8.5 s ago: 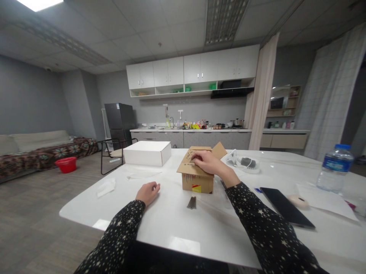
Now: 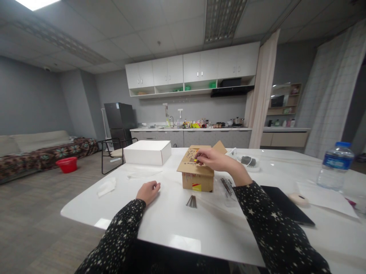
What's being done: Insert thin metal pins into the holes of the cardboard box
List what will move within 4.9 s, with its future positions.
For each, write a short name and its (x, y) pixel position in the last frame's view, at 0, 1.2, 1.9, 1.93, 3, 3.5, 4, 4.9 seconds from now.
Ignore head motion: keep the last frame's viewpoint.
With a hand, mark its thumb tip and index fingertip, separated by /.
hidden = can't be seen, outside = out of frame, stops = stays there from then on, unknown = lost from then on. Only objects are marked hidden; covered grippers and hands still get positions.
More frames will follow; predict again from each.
right hand: (199, 158)/(196, 161) (188, 162)/(186, 166) (188, 163)/(188, 168) (188, 163)/(188, 169) (190, 158)/(189, 161) (194, 157)/(193, 160) (196, 156)/(196, 159) (197, 157)/(197, 160)

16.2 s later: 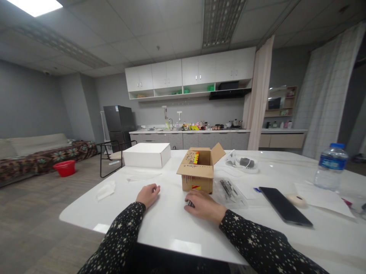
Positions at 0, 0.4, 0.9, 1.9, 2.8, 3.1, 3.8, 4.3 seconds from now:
thin metal pin: hidden hidden hidden (190, 203) (187, 194) (188, 191) (192, 185) (191, 186)
left hand: (159, 186)/(156, 194) (160, 186)/(156, 194) (160, 187)/(156, 194) (161, 186)/(157, 195) (160, 187)/(157, 195) (167, 175)/(165, 184) (190, 164)/(192, 167) (188, 163)/(190, 166)
right hand: (187, 207)/(187, 204) (188, 206)/(189, 203) (190, 206)/(192, 207) (191, 206)/(193, 207) (191, 198)/(190, 199) (193, 196)/(190, 195) (196, 192)/(192, 191) (195, 192)/(192, 192)

